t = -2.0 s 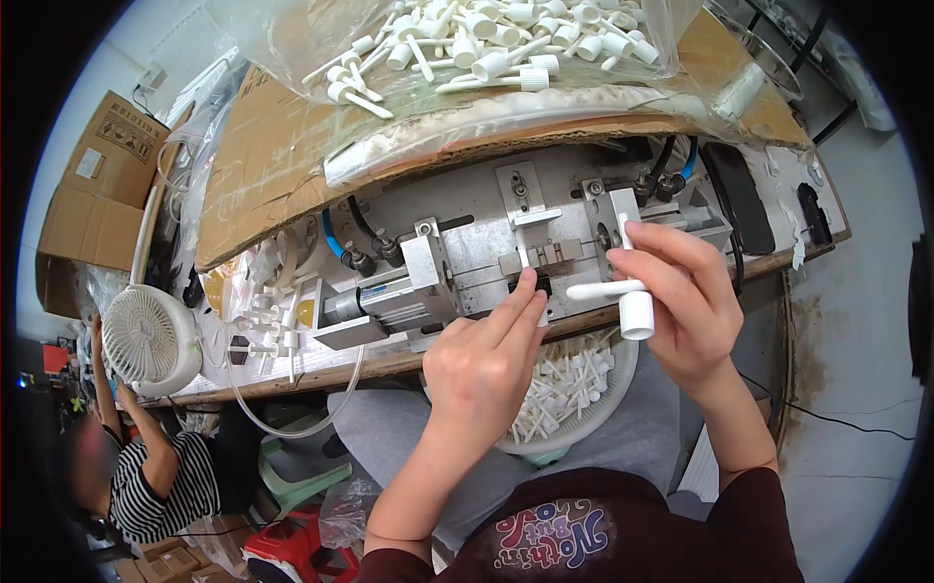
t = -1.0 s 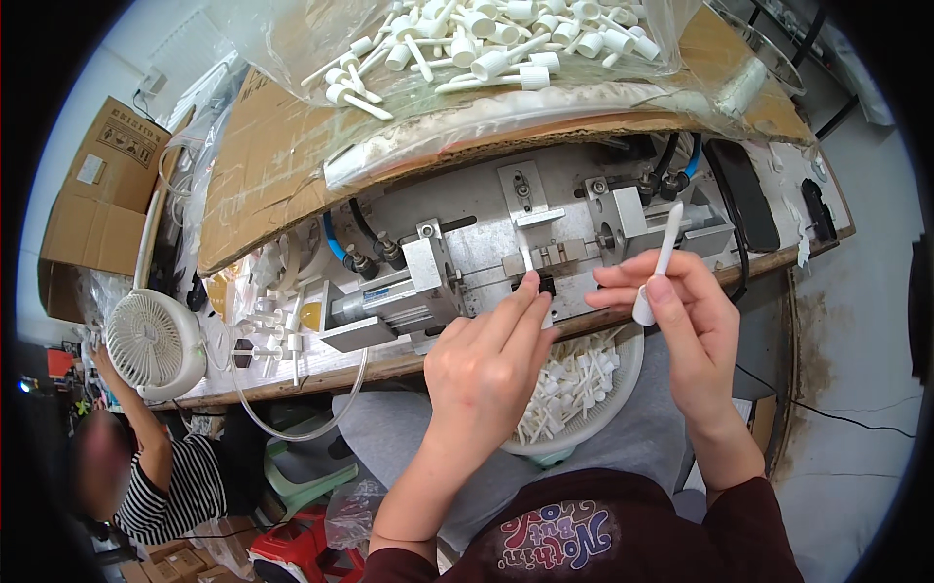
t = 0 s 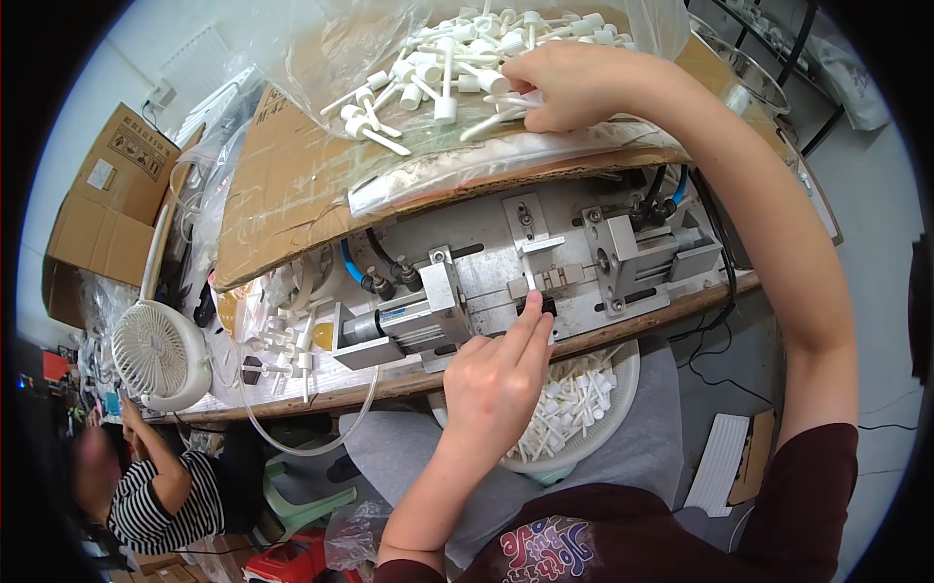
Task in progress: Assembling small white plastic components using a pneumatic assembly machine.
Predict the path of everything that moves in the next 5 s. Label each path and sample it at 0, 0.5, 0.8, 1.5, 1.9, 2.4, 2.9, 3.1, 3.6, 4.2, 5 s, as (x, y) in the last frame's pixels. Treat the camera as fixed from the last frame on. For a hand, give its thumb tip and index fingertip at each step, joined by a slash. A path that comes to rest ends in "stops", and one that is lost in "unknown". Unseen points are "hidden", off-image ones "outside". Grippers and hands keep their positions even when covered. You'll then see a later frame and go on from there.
bunch of white plastic nozzle caps: (508, 90) (566, 52) (555, 216) (650, 335) (618, 316) (645, 342) (618, 351) (612, 375) (636, 354) (640, 355) (654, 312)
white plastic nozzle cap: hidden hidden hidden (529, 285) (540, 307) hidden hidden hidden hidden hidden hidden
white plastic nozzle cap: hidden hidden hidden hidden (590, 371) (532, 287) (537, 306) (537, 306) hidden hidden hidden
white plastic nozzle cap: hidden hidden hidden hidden hidden hidden (598, 325) (562, 340) (530, 290) (529, 286) hidden
white plastic nozzle cap: hidden hidden hidden hidden hidden hidden hidden hidden (601, 359) (607, 357) (538, 307)
left hand: (545, 347)/(545, 319) (552, 360)/(548, 321) (557, 326)/(533, 273) (541, 349)/(544, 322) (587, 406)/(581, 353) (538, 353)/(541, 328) (580, 381)/(582, 340) (584, 399)/(593, 357) (533, 357)/(543, 323) (537, 353)/(545, 324) (551, 367)/(552, 335)
right hand: (539, 115)/(534, 93) (539, 55)/(559, 66) (533, 218)/(524, 225) (617, 354)/(618, 326) (603, 357)/(599, 339) (609, 365)/(587, 352) (591, 381)/(585, 384) (580, 404)/(576, 407) (620, 319)/(616, 347) (629, 326)/(624, 345) (719, 315)/(644, 295)

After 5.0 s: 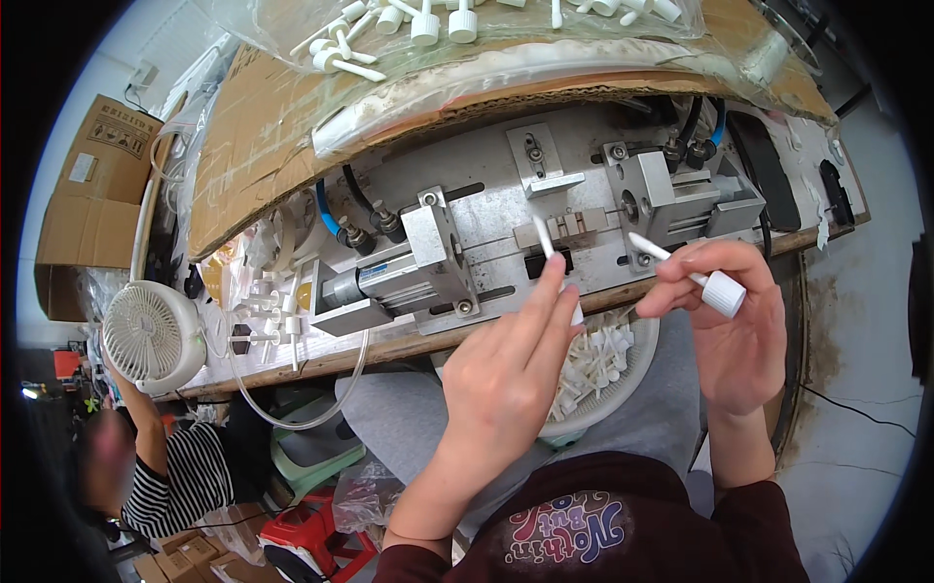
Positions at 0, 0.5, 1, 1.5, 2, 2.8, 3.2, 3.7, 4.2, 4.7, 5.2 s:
bunch of white plastic nozzle caps: (698, 278) (687, 274) (541, 228) (558, 269) hidden hidden hidden hidden hidden hidden hidden
white plastic nozzle cap: (552, 259) (545, 239) hidden hidden hidden hidden hidden hidden hidden hidden hidden
white plastic nozzle cap: (425, 22) (425, 22) (423, 19) (428, 137) (554, 265) (553, 283) hidden hidden hidden hidden hidden
bunch of white plastic nozzle caps: hidden hidden hidden hidden outside outside (534, 278) (493, 298) (452, 311) (526, 361) (429, 351)
white plastic nozzle cap: hidden hidden hidden hidden hidden hidden (580, 310) (604, 264) (539, 224) (548, 266) hidden
white plastic nozzle cap: hidden hidden hidden hidden hidden hidden hidden (499, 289) (460, 301) (537, 350) (563, 270)
left hand: (567, 331)/(568, 294) (559, 312)/(562, 272) (430, 34)/(414, 4) (440, 202)/(428, 131) (553, 330)/(560, 294) (584, 309)/(561, 235) (484, 244)/(547, 213) (498, 315)/(513, 277) (454, 336)/(468, 296) (490, 359)/(503, 333) (471, 356)/(465, 298)
right hand: (774, 291)/(683, 254) (656, 337)/(669, 264) (581, 310)/(577, 293) (521, 201)/(533, 169) (432, 17)/outside outside (573, 302)/(580, 258) (612, 278)/(615, 239) (568, 310)/(545, 267) (566, 381)/(551, 323) (582, 327)/(578, 301)

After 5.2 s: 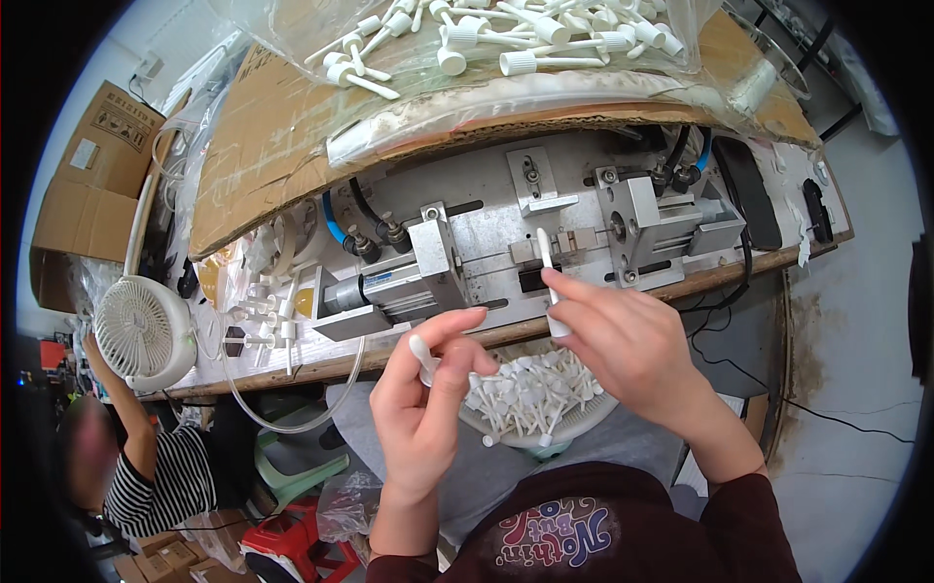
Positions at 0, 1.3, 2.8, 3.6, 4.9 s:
bunch of white plastic nozzle caps: (425, 359) (531, 238) hidden hidden hidden
bunch of white plastic nozzle caps: hidden (480, 1) (623, 245) (634, 312) (534, 235)
left hand: (465, 364)/(460, 308) (548, 323)/(548, 291) (551, 347)/(551, 305) (588, 393)/(582, 339) (539, 66)/(526, 50)
right hand: (570, 339)/(566, 313) (479, 29)/(475, 10) (624, 285)/(619, 259) (635, 277)/(633, 233) (566, 324)/(567, 313)

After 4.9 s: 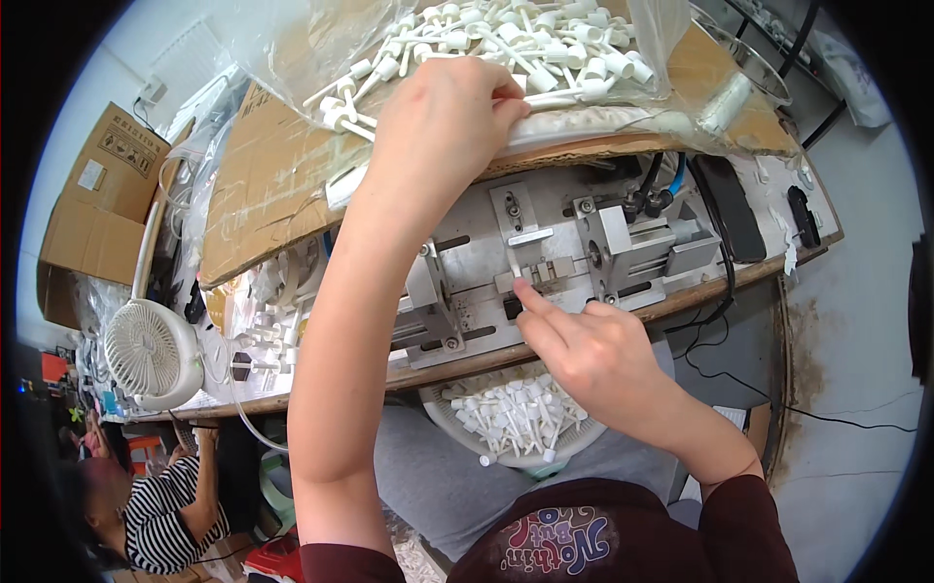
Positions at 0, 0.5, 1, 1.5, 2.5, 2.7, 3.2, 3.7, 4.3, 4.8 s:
bunch of white plastic nozzle caps: (515, 267) (521, 314) hidden hidden hidden hidden hidden hidden hidden hidden
white plastic nozzle cap: hidden (409, 166) (519, 284) (514, 268) hidden hidden hidden hidden hidden hidden
bunch of white plastic nozzle caps: hidden hidden (480, 71) (533, 141) (610, 308) (587, 312) (609, 305) (581, 356) (510, 341) (467, 377)
white plastic nozzle cap: hidden hidden hidden hidden (517, 275) (527, 303) hidden hidden hidden hidden
white plastic nozzle cap: hidden hidden hidden hidden (591, 356) (577, 374) (517, 278) (526, 301) hidden hidden
white plastic nozzle cap: hidden hidden hidden hidden hidden hidden hidden hidden (523, 357) (521, 281)
left hand: (518, 106)/(506, 90) (429, 192)/(413, 174) (532, 357)/(534, 328) (541, 353)/(533, 309) (544, 354)/(541, 320) (571, 398)/(570, 349) (527, 352)/(534, 319) (592, 405)/(561, 296) (494, 343)/(523, 323) (456, 363)/(488, 388)
right hand: (551, 346)/(551, 336) (543, 135)/(548, 90) (508, 75)/(511, 56) (563, 136)/(550, 108) (610, 354)/(603, 319) (595, 374)/(583, 336) (619, 312)/(623, 294) (570, 370)/(562, 346) (536, 410)/(534, 377) (553, 357)/(547, 336)

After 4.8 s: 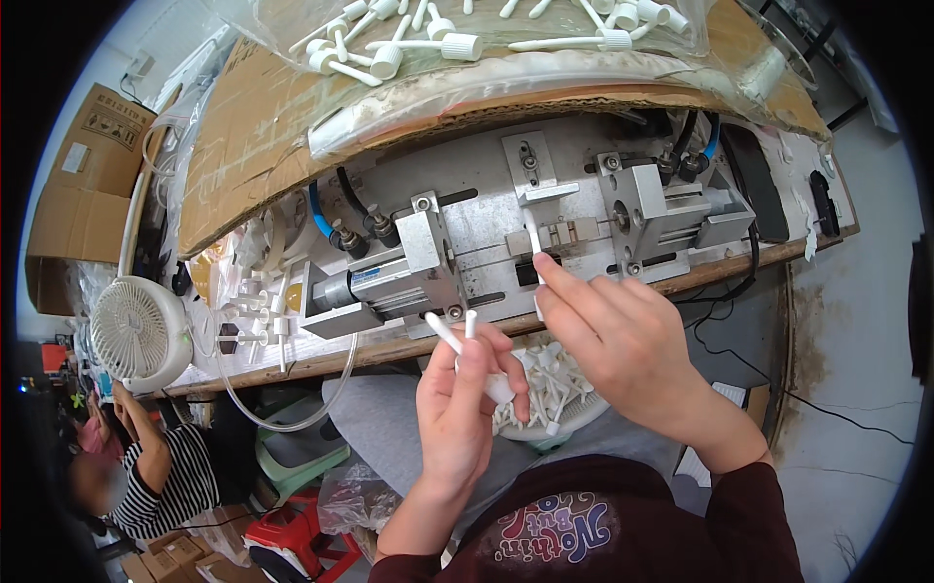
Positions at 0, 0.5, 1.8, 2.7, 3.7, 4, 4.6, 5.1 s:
bunch of white plastic nozzle caps: (471, 353) (463, 361) (426, 368) (499, 369) (550, 371) (519, 295) (533, 243) (531, 238)
white plastic nozzle cap: (536, 243) (537, 268) hidden hidden hidden hidden hidden hidden
white plastic nozzle cap: (487, 373) (475, 383) (533, 311) hidden hidden hidden hidden hidden
white plastic nozzle cap: (584, 42) (584, 42) (584, 42) (584, 42) (584, 42) (584, 42) (573, 46) (623, 139)
left hand: (460, 337)/(495, 365) (432, 330)/(483, 360) (451, 374)/(425, 286) (520, 411)/(503, 369) (530, 426)/(538, 398) (543, 359)/(536, 318) (559, 321)/(556, 289) (551, 318)/(549, 285)
right hand: (568, 331)/(563, 307) (548, 382)/(528, 346) (536, 1)/outside outside (556, 334)/(553, 340) (595, 69)/(576, 35) (597, 46)/(578, 34) (629, 218)/(617, 154)

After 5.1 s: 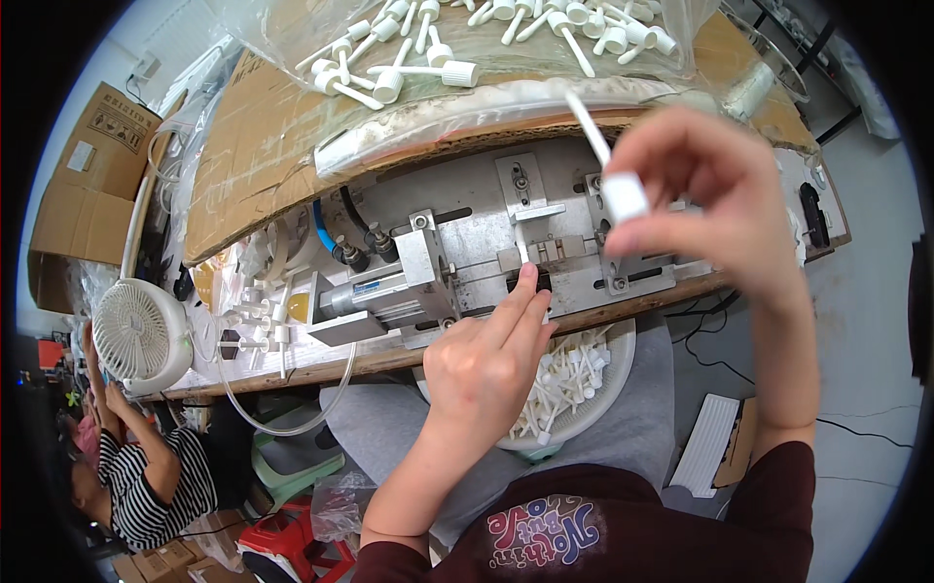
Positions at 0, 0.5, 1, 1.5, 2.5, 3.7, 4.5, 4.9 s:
white plastic nozzle cap: (609, 163) (524, 252) (534, 270) (522, 248) hidden hidden hidden hidden
white plastic nozzle cap: (439, 73) (443, 70) (458, 63) (476, 247) (520, 252) hidden hidden hidden
bunch of white plastic nozzle caps: hidden hidden hidden hidden (579, 33) (652, 271) (640, 275) (605, 293)
white plastic nozzle cap: hidden hidden hidden hidden hidden (629, 234) (528, 276) (523, 255)
left hand: (543, 330)/(541, 298) (473, 74)/(421, 46) (484, 105)/(473, 55) (482, 309)/(486, 262) (536, 326)/(538, 298) (534, 333)/(539, 303) (537, 339)/(538, 312) (542, 332)/(537, 299)
right hand: (614, 236)/(603, 177) (559, 336)/(552, 314) (565, 353)/(565, 342) (555, 332)/(555, 317) (607, 48)/(571, 15) (635, 291)/(631, 262) (597, 334)/(624, 245) (601, 352)/(616, 305)

